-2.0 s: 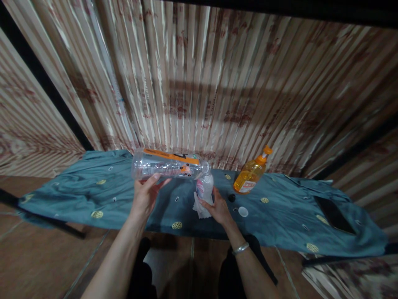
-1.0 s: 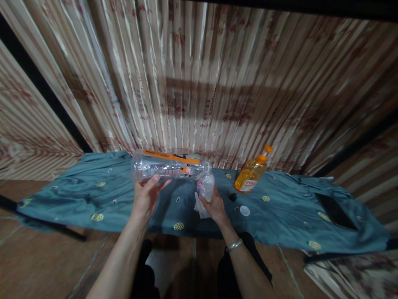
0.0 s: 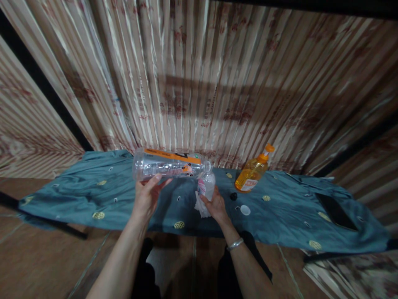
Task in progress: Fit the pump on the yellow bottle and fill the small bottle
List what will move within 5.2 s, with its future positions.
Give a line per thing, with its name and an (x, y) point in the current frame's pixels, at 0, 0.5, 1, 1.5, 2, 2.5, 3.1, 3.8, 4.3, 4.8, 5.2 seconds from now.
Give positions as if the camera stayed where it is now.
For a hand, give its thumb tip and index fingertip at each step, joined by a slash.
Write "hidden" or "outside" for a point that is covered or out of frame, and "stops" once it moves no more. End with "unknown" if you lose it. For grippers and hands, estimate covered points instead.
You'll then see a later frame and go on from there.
left hand: (164, 173)/(153, 172) (165, 173)/(153, 164) (165, 173)/(153, 163) (165, 173)/(153, 162) (164, 173)/(152, 162) (165, 173)/(154, 166) (164, 173)/(153, 169) (164, 173)/(152, 164) stops

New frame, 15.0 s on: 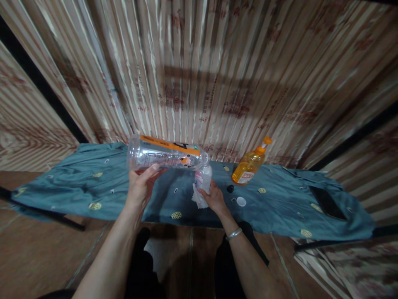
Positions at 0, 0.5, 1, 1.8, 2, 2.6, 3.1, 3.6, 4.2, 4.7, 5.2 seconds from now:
right hand: (200, 189)/(204, 181) (200, 189)/(205, 181) (199, 189)/(204, 181) (200, 185)/(213, 173) (205, 180)/(217, 171) (217, 180)/(211, 182) (211, 183)/(212, 177) (211, 187)/(211, 178) (212, 190)/(209, 177) (207, 193)/(207, 176) (198, 190)/(205, 174)

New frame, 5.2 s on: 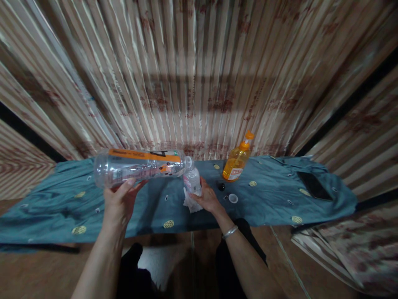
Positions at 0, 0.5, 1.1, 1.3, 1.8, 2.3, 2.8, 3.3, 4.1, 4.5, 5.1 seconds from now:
left hand: (137, 176)/(127, 173) (137, 176)/(127, 171) (138, 176)/(127, 169) (138, 176)/(127, 170) (138, 176)/(128, 166) (141, 177)/(129, 172) (142, 177)/(129, 167) (140, 178)/(129, 162) (141, 177)/(127, 161) stops

